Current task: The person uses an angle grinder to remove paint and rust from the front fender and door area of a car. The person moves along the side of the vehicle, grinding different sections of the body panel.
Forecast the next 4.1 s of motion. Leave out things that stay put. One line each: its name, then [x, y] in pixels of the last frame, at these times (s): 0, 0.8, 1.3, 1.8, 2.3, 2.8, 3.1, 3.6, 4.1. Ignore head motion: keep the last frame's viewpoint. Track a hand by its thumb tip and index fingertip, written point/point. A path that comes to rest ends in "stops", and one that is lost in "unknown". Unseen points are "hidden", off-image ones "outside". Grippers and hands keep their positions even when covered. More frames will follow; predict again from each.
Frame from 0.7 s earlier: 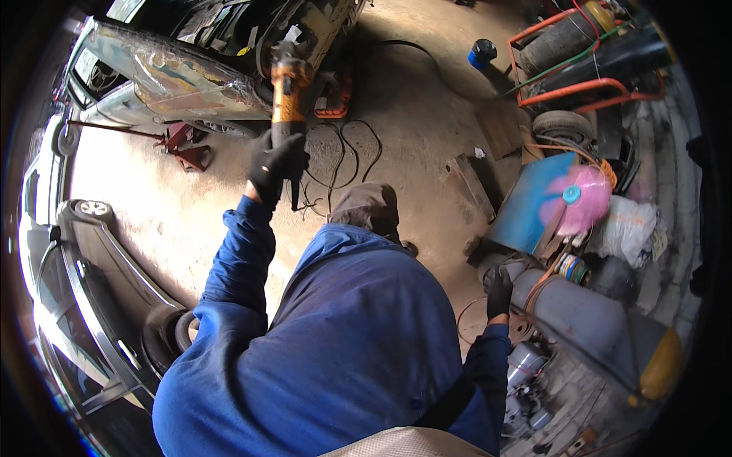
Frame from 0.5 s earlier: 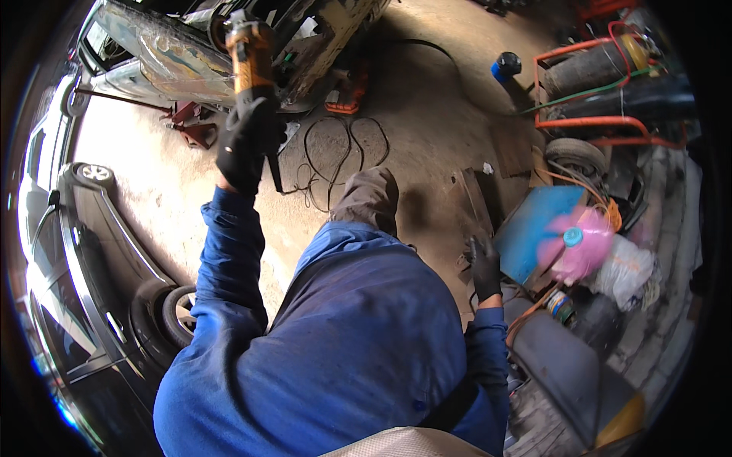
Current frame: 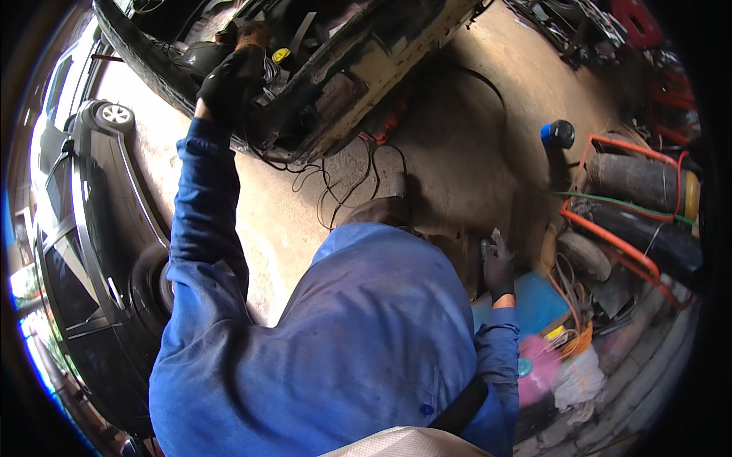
orange and black angle grinder: [248, 48] [254, 103] [258, 107] [261, 93] [261, 93] hidden hidden hidden hidden
left hand: [245, 75]/[250, 58] [262, 96]/[255, 92] [264, 104]/[254, 104] [358, 57]/[348, 56] [296, 227]/[306, 200] [280, 342]/[289, 328] [246, 350]/[248, 326] [212, 321]/[216, 311] [162, 284]/[166, 280]
right hand: [484, 243]/[495, 234] [515, 131]/[515, 118] [491, 95]/[487, 83] [394, 61]/[381, 36] [326, 215]/[286, 179] [331, 334]/[303, 340] [252, 343]/[228, 334] [199, 326]/[186, 331] [153, 294]/[150, 291]

